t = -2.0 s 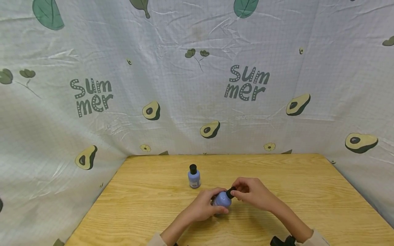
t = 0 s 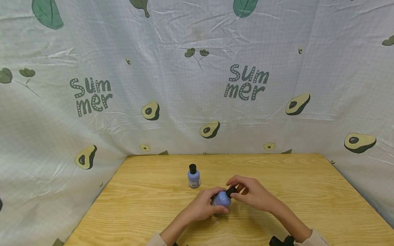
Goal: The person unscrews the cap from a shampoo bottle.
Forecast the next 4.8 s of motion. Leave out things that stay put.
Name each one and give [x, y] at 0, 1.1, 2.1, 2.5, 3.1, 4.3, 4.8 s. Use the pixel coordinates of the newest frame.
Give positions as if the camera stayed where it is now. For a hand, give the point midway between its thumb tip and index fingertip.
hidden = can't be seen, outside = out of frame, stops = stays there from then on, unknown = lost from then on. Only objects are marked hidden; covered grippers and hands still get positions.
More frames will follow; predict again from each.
light blue shampoo bottle: [222, 201] [222, 201] [222, 200] [222, 201] [222, 200] [224, 176] [224, 169]
black bottle cap: [231, 191] [232, 192] [233, 191] [237, 187] [245, 180] [253, 176] [252, 178]
left hand: [226, 200] [226, 200] [225, 200] [225, 200] [225, 199] [225, 172] [224, 165]
right hand: [225, 191] [226, 188] [229, 192] [234, 187] [242, 179] [250, 175] [249, 176]

